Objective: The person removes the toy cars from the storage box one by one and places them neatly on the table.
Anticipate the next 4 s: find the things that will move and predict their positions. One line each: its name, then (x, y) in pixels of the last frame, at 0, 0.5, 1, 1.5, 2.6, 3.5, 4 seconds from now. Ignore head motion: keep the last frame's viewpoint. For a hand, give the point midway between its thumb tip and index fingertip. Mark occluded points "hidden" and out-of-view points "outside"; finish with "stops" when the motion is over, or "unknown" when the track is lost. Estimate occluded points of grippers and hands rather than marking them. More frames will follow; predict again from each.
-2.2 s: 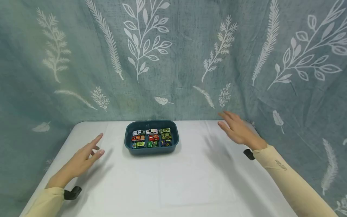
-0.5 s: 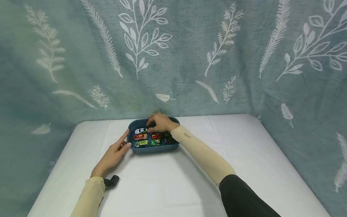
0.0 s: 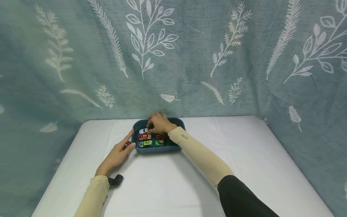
white and green toy car: (145, 131) (144, 131) (145, 131) (149, 124) (183, 113) (194, 126) (194, 128)
right hand: (151, 130) (152, 131) (153, 131) (157, 123) (189, 112) (199, 124) (199, 126)

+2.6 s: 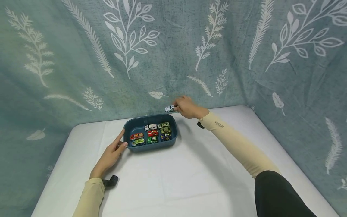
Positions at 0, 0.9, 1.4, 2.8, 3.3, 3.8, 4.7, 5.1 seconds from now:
white and green toy car: (171, 108) (184, 120) (184, 123) stops
right hand: (178, 108) (189, 119) (190, 120) (186, 115) (169, 110) (154, 118) (144, 130) (143, 132)

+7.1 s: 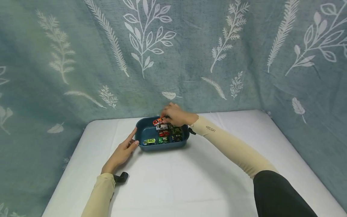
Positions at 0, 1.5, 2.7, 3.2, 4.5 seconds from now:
orange-red toy car: (159, 121) (199, 131) stops
right hand: (166, 120) (205, 130) (205, 132) (201, 125) (152, 131)

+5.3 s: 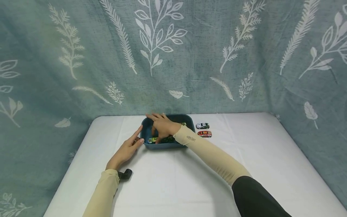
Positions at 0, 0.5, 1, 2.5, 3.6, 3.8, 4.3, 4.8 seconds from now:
lime green and blue toy car: (154, 140) (154, 139) (152, 132) (192, 115) (209, 139) (208, 141) stops
right hand: (159, 139) (160, 139) (158, 133) (194, 118) (212, 139) (211, 141) stops

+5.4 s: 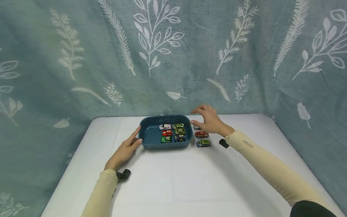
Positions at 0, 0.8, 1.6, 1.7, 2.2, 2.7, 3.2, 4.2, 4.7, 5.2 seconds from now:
white and pink toy car: (165, 127) (165, 127) (165, 127) (165, 127) (165, 127) (163, 126) (163, 125) (192, 113) (211, 117) (217, 122)
right hand: (194, 118) (171, 120) (168, 121) (168, 121) (167, 125) (167, 126) (167, 124) (195, 112) (213, 116) (219, 121)

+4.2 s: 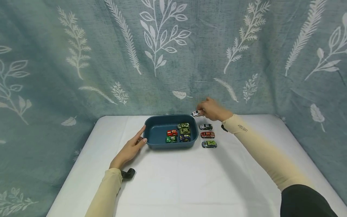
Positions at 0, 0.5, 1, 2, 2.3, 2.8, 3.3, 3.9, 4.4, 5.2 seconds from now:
white and pink toy car: (197, 113) (217, 117) (224, 123) (225, 125) stops
right hand: (201, 112) (220, 116) (226, 122) (226, 125) (225, 124) (214, 119) (184, 122) (177, 122) (174, 127) (176, 132)

